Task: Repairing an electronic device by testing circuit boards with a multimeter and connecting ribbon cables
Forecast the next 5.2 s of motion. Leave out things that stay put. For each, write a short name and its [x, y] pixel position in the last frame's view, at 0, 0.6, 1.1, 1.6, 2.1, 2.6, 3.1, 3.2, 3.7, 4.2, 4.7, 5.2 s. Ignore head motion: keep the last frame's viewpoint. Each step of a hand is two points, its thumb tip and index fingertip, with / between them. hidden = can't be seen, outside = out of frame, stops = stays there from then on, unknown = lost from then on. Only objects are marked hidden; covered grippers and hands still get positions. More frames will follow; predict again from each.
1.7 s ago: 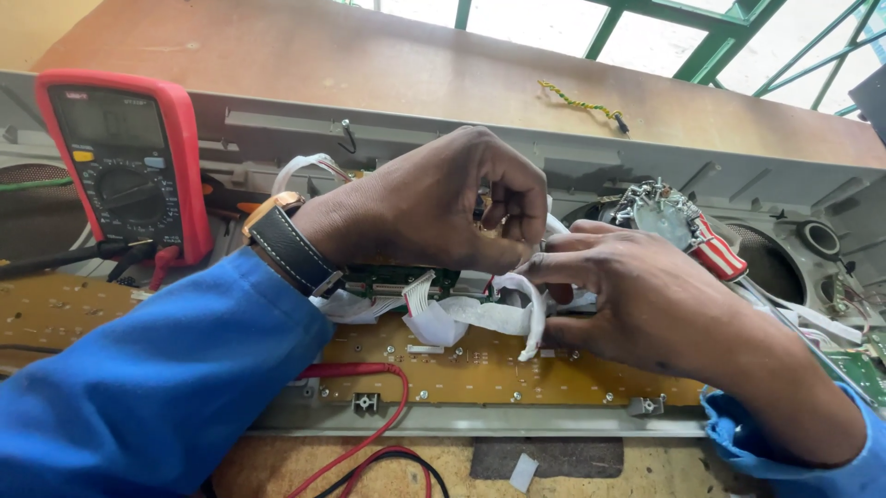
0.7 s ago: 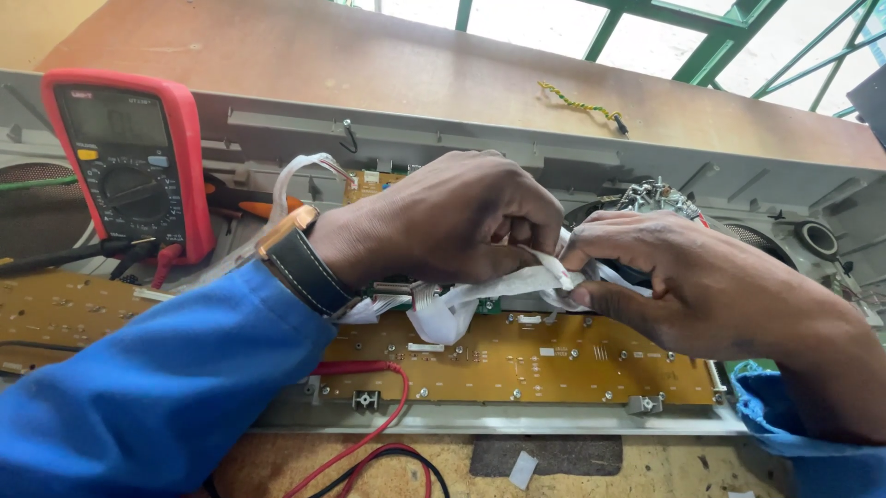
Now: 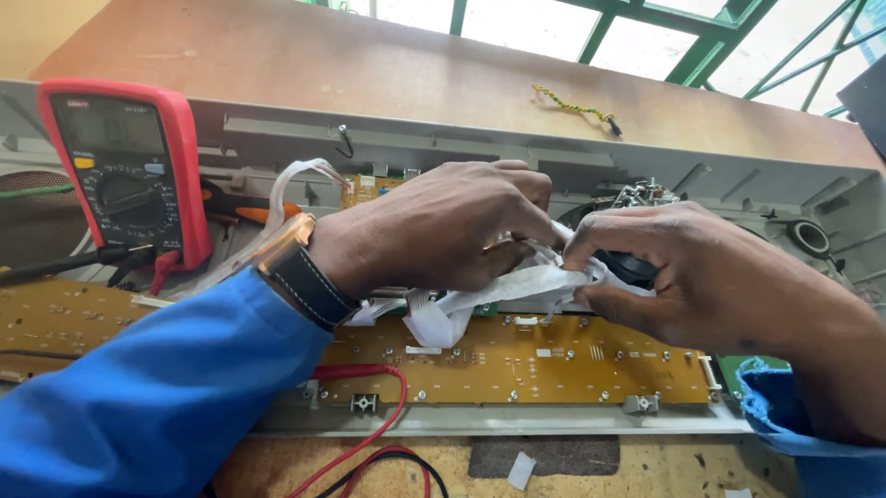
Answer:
white foam-wrapped ribbon cable: [545, 275] [545, 258] [535, 261] [523, 286] [511, 293] [506, 295] [506, 293] [506, 294] [507, 294] stops
left hand: [527, 251]/[554, 263] [512, 250]/[571, 255] [535, 281]/[556, 254] [537, 252]/[562, 245] [543, 257]/[552, 241] [544, 262]/[549, 241] [537, 262]/[550, 242] [537, 261]/[548, 243] [532, 260]/[545, 244] [525, 254]/[542, 239] [511, 252]/[527, 234] [532, 258]/[548, 240]
right hand: [575, 298]/[570, 280] [560, 269]/[590, 236] [538, 297]/[560, 275] [542, 325]/[551, 288] [540, 322]/[537, 294] [532, 333]/[529, 299] [532, 331]/[530, 298] [534, 332]/[531, 299] [531, 329]/[530, 302] [534, 329]/[536, 291] [526, 322]/[529, 293] [538, 325]/[540, 302]

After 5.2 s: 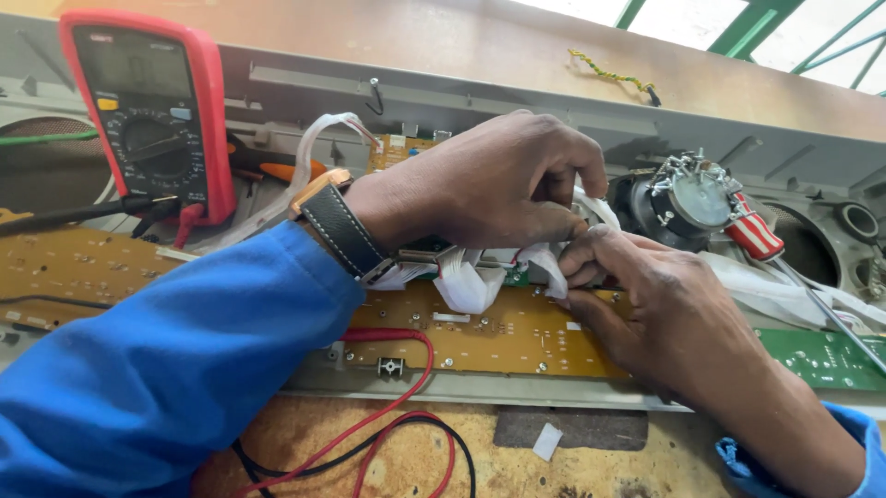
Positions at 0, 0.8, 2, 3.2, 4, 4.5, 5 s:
left hand: [571, 226]/[589, 208] [574, 223]/[597, 205] [574, 226]/[593, 208] [579, 227]/[607, 210] [526, 293]/[530, 299] [523, 294]/[528, 295] [526, 292]/[522, 294]
right hand: [570, 299]/[573, 275] [568, 297]/[562, 276] [549, 301]/[552, 283] [557, 294]/[555, 288] [578, 295]/[555, 270] [574, 296]/[561, 271] [577, 289]/[569, 277]

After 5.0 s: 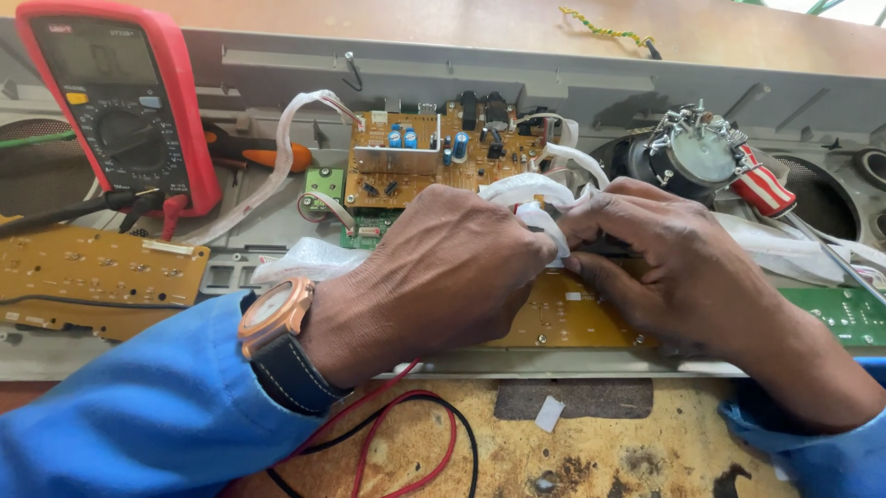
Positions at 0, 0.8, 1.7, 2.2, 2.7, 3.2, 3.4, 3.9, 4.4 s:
left hand: [516, 264]/[512, 266] [514, 265]/[512, 265] [511, 256]/[519, 252] [508, 257]/[519, 255] [511, 256]/[526, 250] [507, 254]/[519, 252] stops
right hand: [567, 256]/[559, 244] [562, 259]/[558, 240] [558, 264]/[558, 245] [557, 264]/[558, 245] [556, 267]/[550, 249] [563, 269]/[552, 241] [567, 265]/[552, 245] [586, 261]/[552, 249] [572, 260]/[556, 248]

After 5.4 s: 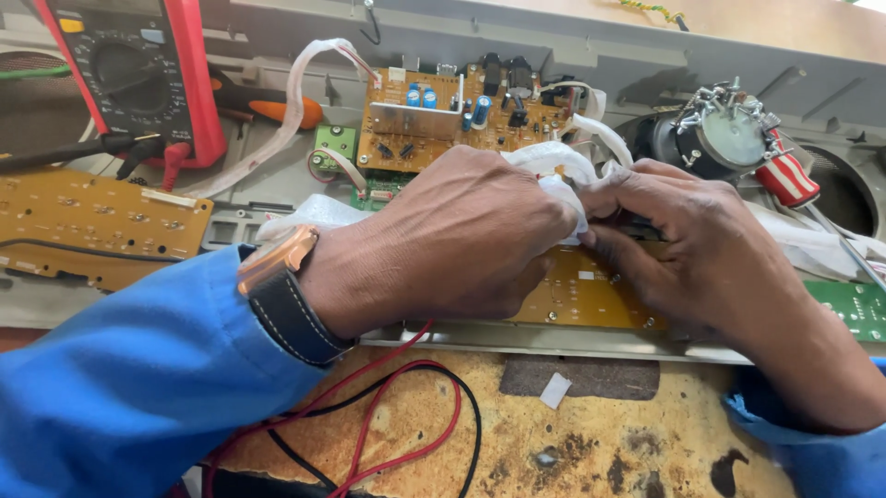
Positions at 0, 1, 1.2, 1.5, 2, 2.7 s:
right hand: [587, 235]/[581, 209] [588, 230]/[572, 215] [591, 230]/[572, 225] [589, 222]/[577, 206] [580, 229]/[568, 217] [576, 231]/[565, 218]

